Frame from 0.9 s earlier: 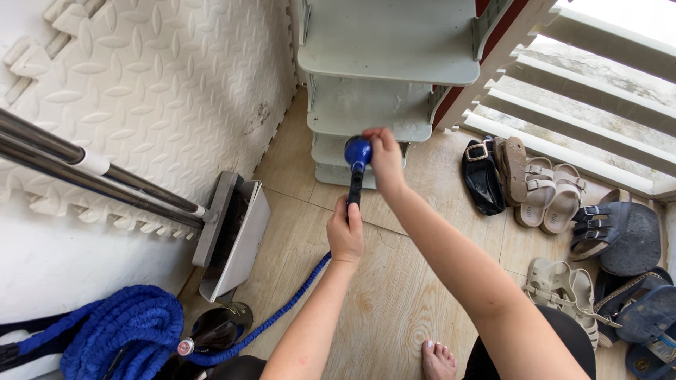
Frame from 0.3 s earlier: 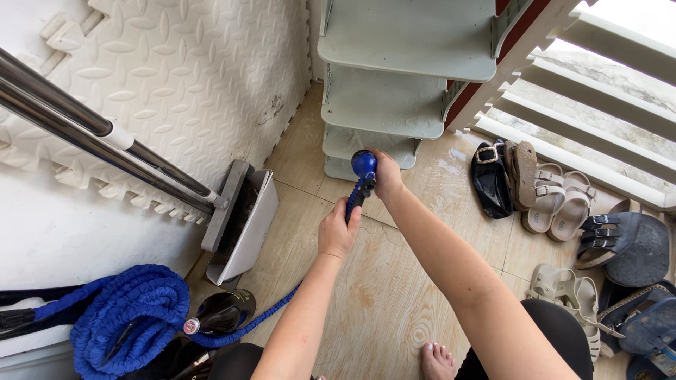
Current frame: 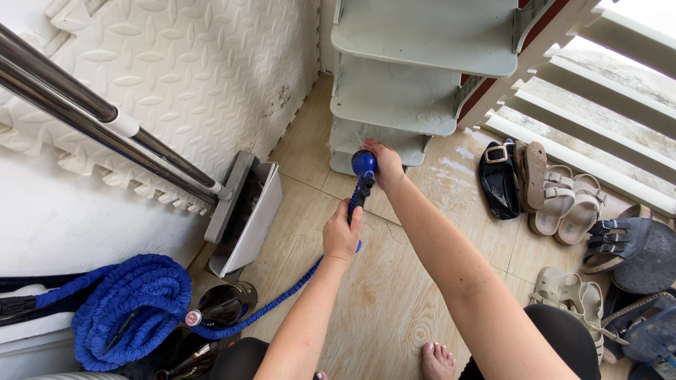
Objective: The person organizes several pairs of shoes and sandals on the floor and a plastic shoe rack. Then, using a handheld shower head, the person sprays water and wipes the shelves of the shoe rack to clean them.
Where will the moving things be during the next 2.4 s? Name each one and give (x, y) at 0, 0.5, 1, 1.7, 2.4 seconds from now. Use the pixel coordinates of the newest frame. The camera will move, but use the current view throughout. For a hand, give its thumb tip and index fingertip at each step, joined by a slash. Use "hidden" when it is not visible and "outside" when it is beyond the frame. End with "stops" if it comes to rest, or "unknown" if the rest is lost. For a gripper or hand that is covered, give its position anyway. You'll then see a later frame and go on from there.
blue hose spray nozzle: (363, 175) (370, 156) (392, 162) (361, 193) (382, 197)
left hand: (358, 205)/(352, 201) (361, 188)/(357, 185) (376, 186)/(376, 188) (355, 216)/(347, 211) (368, 219)/(357, 204)
right hand: (373, 142)/(365, 140) (386, 162)/(386, 141) (422, 148)/(418, 146) (376, 172)/(370, 176) (398, 177)/(390, 179)

